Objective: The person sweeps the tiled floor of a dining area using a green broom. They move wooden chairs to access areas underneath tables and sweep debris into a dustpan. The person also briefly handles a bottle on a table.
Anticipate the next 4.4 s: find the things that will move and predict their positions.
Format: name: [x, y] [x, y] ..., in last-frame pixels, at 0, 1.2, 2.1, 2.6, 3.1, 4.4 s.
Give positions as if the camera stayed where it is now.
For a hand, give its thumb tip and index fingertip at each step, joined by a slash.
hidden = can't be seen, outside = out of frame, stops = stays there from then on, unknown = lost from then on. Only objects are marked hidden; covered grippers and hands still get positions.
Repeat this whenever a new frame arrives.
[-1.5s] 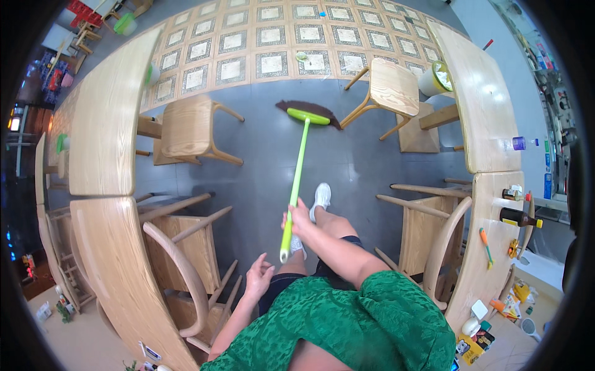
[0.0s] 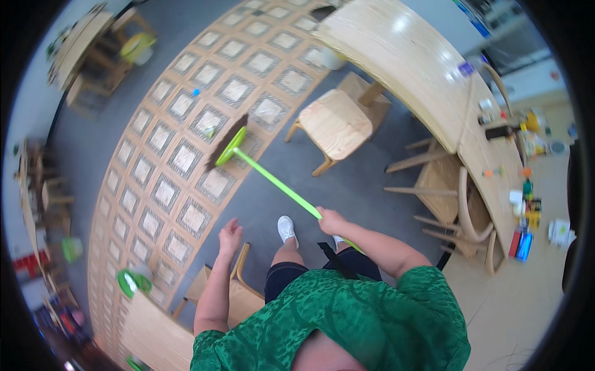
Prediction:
green broom: [274, 181] [392, 207] [330, 137] [334, 148] [358, 164] [409, 257]
square wooden stool: [335, 125] [333, 127] [235, 165] [242, 157] [264, 157] [264, 157]
left hand: [239, 228]/[236, 221] [310, 135]/[310, 137] [219, 182]/[214, 186] [238, 167]/[228, 163] [281, 95]/[279, 83] [478, 58]/[480, 53]
right hand: [322, 219]/[319, 215] [395, 271]/[398, 259] [351, 209]/[353, 189] [357, 200]/[355, 182] [370, 234]/[372, 211] [393, 261]/[392, 262]

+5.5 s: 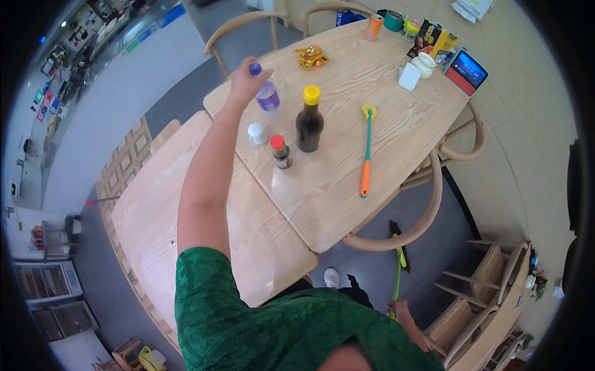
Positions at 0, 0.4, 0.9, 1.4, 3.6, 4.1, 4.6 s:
green broom: [398, 278] [397, 280] [400, 297] [373, 310] [264, 294] [313, 309] [343, 295]
left hand: [271, 71]/[255, 60] [225, 144]/[205, 131] [250, 313]/[231, 304] [239, 305]/[227, 292] unknown
right hand: [389, 304]/[390, 303] [395, 307]/[396, 308] [399, 321]/[399, 324] [391, 339]/[393, 339] [307, 300]/[312, 295] [370, 334]/[379, 331] [381, 333]/[387, 335]

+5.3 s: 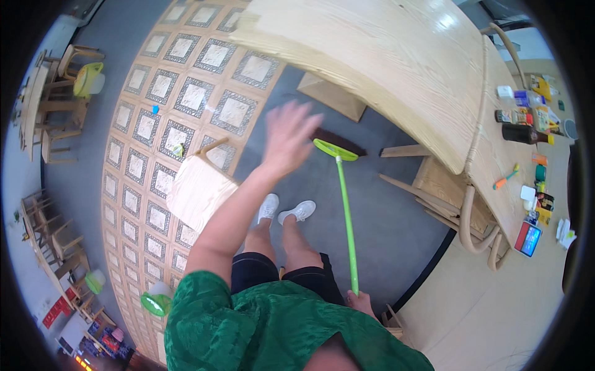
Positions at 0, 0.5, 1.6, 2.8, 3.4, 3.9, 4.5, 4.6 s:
green broom: [348, 213] [286, 153] [305, 172] [269, 212] [210, 191] [171, 200] [190, 44] [188, 47]
square wooden stool: [200, 192] [207, 196] [331, 151] [307, 159] stops
left hand: [304, 146]/[312, 120] [197, 215]/[198, 216] [327, 172]/[318, 164] [243, 290]/[243, 287] [242, 292]/[242, 288] [273, 293]/[274, 289] [270, 274]/[271, 269] [274, 277]/[274, 273]
right hand: [349, 291]/[352, 299] [318, 200]/[327, 212] [358, 254]/[364, 262] [319, 269]/[327, 278] [266, 227]/[282, 229] [184, 185]/[190, 176] [212, 15]/[223, 1] [211, 21]/[225, 7]

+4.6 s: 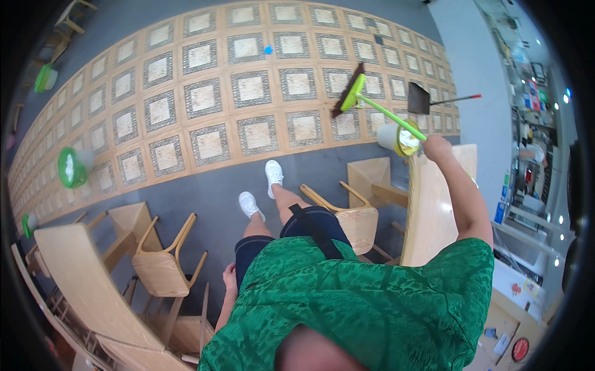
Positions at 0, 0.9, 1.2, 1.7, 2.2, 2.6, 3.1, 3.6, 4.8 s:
green broom: [395, 119] [349, 146] [397, 132] [254, 132] [236, 87] [319, 56] [293, 69] [388, 85] [328, 176]
small blue piece of litter: [268, 51] [268, 51] [268, 51] [268, 51] [268, 51] [268, 51] [268, 51] [397, 63] [385, 82]
left hand: [235, 266]/[236, 263] [245, 276]/[245, 273] [238, 257]/[238, 255] [212, 250]/[213, 247] [190, 254]/[191, 251] [190, 232]/[192, 231] [189, 230]/[191, 226] [191, 215]/[193, 212] [156, 190]/[159, 188]
right hand: [423, 142]/[431, 145] [395, 160]/[403, 158] [429, 151]/[436, 152] [301, 147]/[310, 148] [274, 94]/[286, 96] [365, 78]/[373, 86] [325, 89]/[327, 92] [417, 120]/[422, 129] [317, 228]/[317, 240]

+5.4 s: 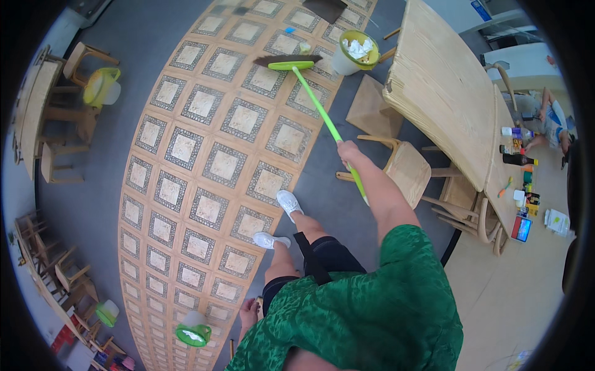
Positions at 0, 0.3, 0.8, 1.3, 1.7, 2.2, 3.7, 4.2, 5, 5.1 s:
green broom: [325, 118] [337, 183] [285, 130] [173, 300] [180, 269] [175, 220] [76, 216] [81, 186] [69, 144] [72, 134]
left hand: [256, 303]/[255, 299] [264, 293]/[263, 289] [254, 296]/[254, 293] [251, 321]/[250, 318] [253, 322]/[252, 318] [236, 319]/[235, 315] [123, 282]/[124, 280] [111, 277]/[112, 275] [76, 226]/[79, 224] [77, 225]/[80, 223]
right hand: [339, 145]/[342, 156] [361, 224]/[364, 233] [314, 184]/[324, 186] [188, 298]/[190, 301] [192, 257]/[200, 264] [200, 243]/[201, 236] [81, 226]/[80, 220] [83, 195]/[83, 198] [73, 145]/[73, 147] [73, 135]/[73, 137]

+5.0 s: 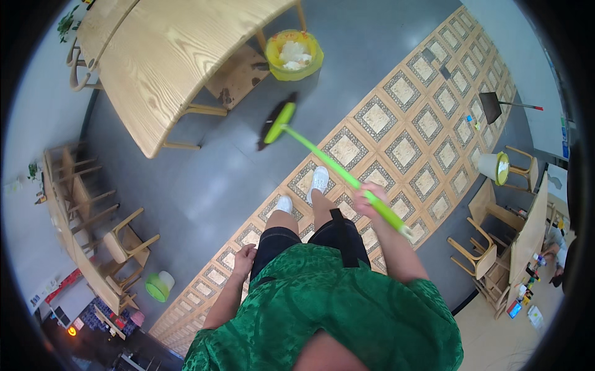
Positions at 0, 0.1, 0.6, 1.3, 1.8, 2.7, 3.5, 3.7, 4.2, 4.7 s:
green broom: [333, 165] [359, 163] [395, 118] [362, 180] [402, 192] [442, 183] [447, 127] [427, 159] [463, 157] [452, 153]
left hand: [254, 250]/[255, 246] [253, 248]/[254, 243] [246, 223]/[247, 220] [230, 211]/[234, 208] [236, 204]/[239, 200] [273, 175]/[273, 172] [293, 91]/[293, 89] [303, 82]/[302, 81] [353, 76]/[351, 76] [386, 82]/[383, 81]
right hand: [365, 186]/[367, 190] [391, 186]/[394, 191] [391, 148]/[401, 129] [356, 242]/[364, 217] [381, 220]/[394, 210] [419, 208]/[430, 200] [428, 152]/[439, 147] [400, 195]/[416, 187] [446, 181]/[457, 176] [439, 183]/[446, 176]

